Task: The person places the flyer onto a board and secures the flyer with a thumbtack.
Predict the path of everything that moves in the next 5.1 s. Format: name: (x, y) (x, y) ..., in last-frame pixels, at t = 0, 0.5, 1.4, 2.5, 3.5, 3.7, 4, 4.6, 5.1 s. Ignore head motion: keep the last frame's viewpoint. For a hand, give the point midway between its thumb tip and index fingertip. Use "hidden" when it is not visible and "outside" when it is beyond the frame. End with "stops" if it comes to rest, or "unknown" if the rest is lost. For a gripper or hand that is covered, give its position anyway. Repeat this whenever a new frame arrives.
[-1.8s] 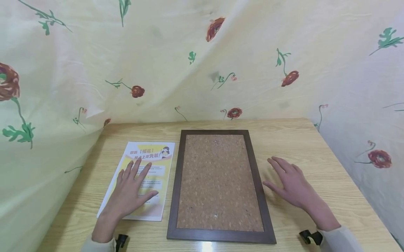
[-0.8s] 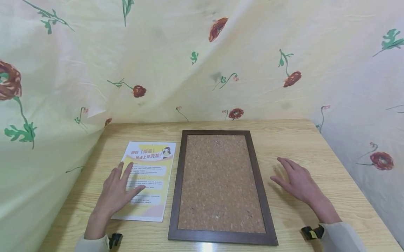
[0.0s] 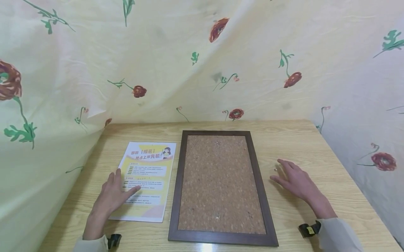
left hand: (135, 178) (132, 180) (127, 190) (120, 194) (119, 191) (118, 190) (116, 189) stops

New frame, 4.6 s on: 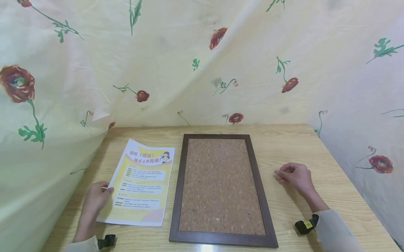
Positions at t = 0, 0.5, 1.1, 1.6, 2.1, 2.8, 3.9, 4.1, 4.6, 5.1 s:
yellow and white printed flyer: (141, 183) (141, 180) (140, 175) (145, 169) (158, 169) (173, 166) (203, 172) (207, 174) (214, 179) (217, 181)
left hand: (118, 188) (118, 187) (117, 183) (120, 177) (135, 174) (149, 172) (181, 176) (186, 177) (195, 181) (197, 184)

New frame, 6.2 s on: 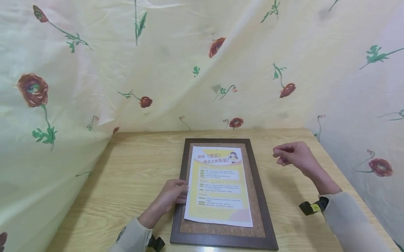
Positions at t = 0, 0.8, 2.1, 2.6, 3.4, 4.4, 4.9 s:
small metal thumbtack: (273, 150) (254, 137) (223, 136) (220, 137) (217, 144) (215, 149) (214, 149)
left hand: (195, 186) (193, 188) (196, 204) (197, 215) (197, 220) unknown
right hand: (282, 151) (262, 137) (230, 135) (227, 135) (224, 141) (222, 146) (221, 147)

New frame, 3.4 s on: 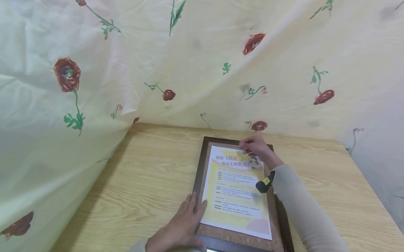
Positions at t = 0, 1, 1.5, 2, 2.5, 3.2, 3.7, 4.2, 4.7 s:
right hand: (247, 144) (243, 149) (242, 150) (242, 151) (243, 150) (244, 150) (244, 150) (245, 150) (256, 149)

